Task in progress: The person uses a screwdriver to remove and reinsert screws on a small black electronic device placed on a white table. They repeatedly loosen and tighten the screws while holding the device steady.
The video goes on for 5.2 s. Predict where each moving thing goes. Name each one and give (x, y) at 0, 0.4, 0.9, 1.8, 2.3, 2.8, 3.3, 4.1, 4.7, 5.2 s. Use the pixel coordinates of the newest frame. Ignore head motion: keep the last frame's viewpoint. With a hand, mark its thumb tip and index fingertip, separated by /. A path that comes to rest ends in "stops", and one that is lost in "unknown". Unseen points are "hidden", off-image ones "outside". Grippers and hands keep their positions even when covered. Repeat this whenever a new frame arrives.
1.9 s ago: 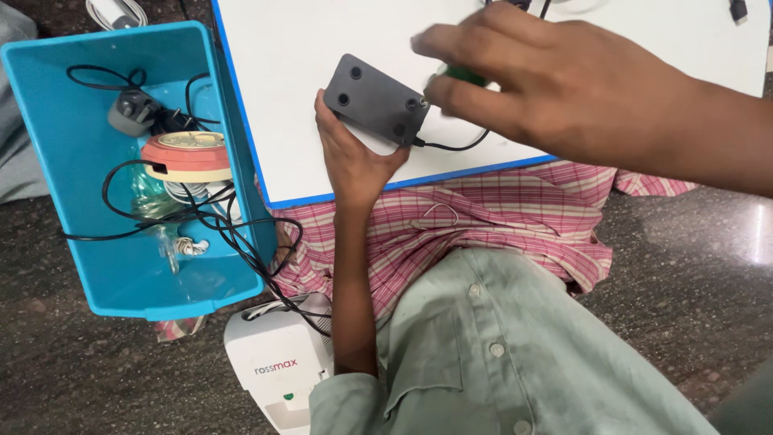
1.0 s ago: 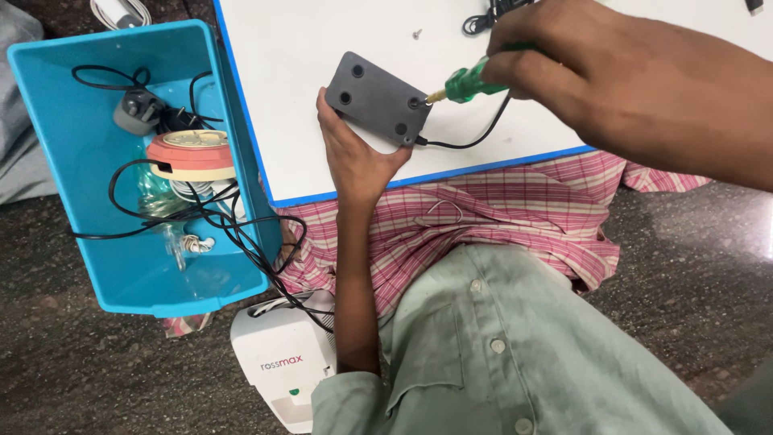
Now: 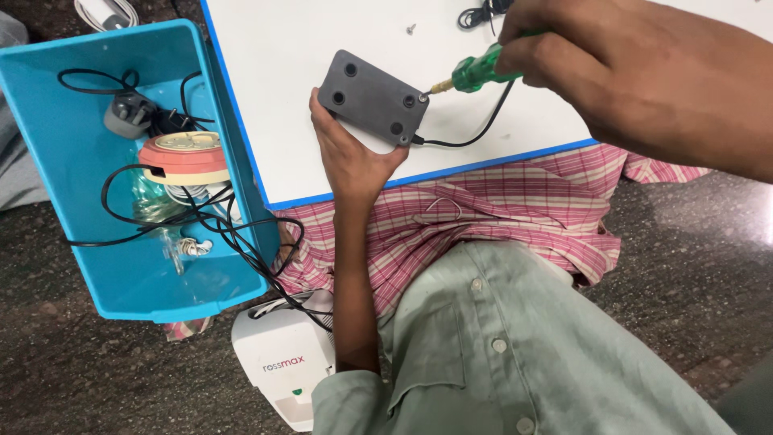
green-handled screwdriver: (479, 70) (482, 75) (485, 74) (482, 76) (487, 73) (516, 60) (554, 60) (537, 82) (431, 103) (544, 57)
small black electronic device: (373, 98) (375, 99) (376, 100) (375, 101) (376, 101) (370, 99) (380, 97) (384, 99) (386, 93) (387, 116)
small silver screw: (423, 98) (425, 99) (428, 98) (424, 102) (428, 103) hidden hidden hidden hidden (429, 113)
left hand: (407, 140)/(313, 90) (408, 139)/(315, 90) (409, 140)/(315, 91) (408, 138)/(315, 91) (410, 141)/(314, 89) (437, 114)/(427, 66) (435, 98)/(434, 79) (431, 95)/(435, 84) (439, 84)/(445, 67) (416, 97)/(421, 59)
right hand: (572, 81)/(508, 52) (576, 88)/(509, 56) (568, 83)/(511, 56) (561, 78)/(505, 54) (554, 70)/(500, 45) (538, 63)/(509, 33) (505, 66)/(488, 29) (509, 126)/(464, 80) (457, 109)/(444, 68) (481, 64)/(485, 51)

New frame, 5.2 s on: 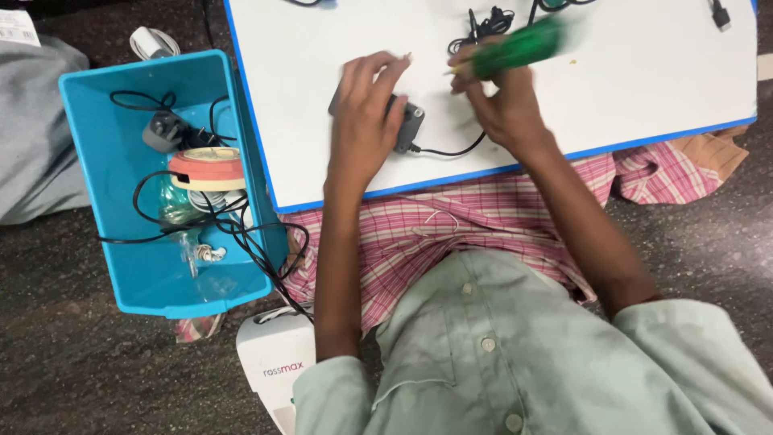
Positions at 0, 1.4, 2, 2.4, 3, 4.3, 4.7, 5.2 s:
green-handled screwdriver: (501, 56) (413, 60) (413, 60) (413, 60) (413, 60) (413, 60) (476, 47) (472, 72)
left hand: (407, 100)/(410, 66) (402, 152)/(363, 74) (407, 150)/(364, 74) (410, 147)/(367, 73) (413, 145)/(369, 74) (408, 143)/(367, 75) (406, 143)/(388, 81) (409, 143)/(389, 81)
right hand: (465, 72)/(468, 60) (415, 113)/(407, 105) (420, 107)/(410, 99) (416, 106)/(423, 94) (420, 100)/(421, 91) (425, 71)/(442, 56) (461, 52)/(480, 22) (436, 83)/(465, 67)

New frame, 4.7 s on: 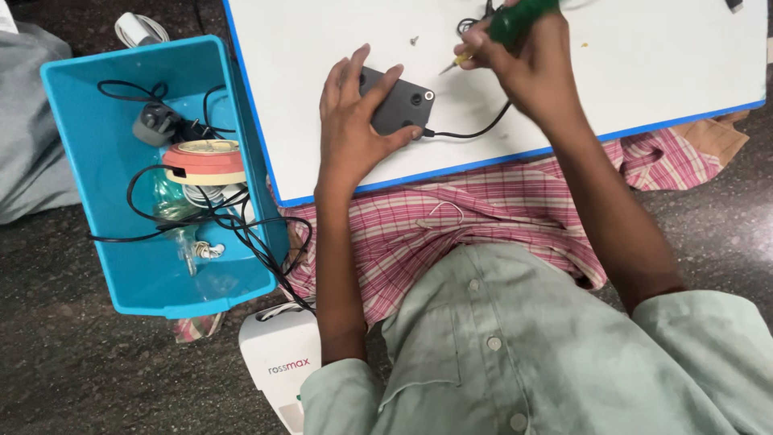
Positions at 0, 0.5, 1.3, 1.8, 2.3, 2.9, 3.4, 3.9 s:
green-handled screwdriver: (501, 29) (499, 54) (505, 52) (489, 72) (492, 63) (465, 55) (454, 42) (454, 61)
left hand: (416, 136)/(398, 72) (419, 135)/(399, 71) (435, 115)/(430, 89) (436, 117)/(427, 88) (438, 118)/(421, 92) (430, 105)/(422, 91) (440, 103)/(429, 95) (436, 102)/(428, 96)
right hand: (475, 40)/(494, 9) (450, 71)/(480, 55) (457, 72)/(473, 51) (440, 95)/(456, 66) (445, 90)/(464, 66) (428, 94)/(439, 70) (449, 62)/(456, 34) (520, 11)/outside

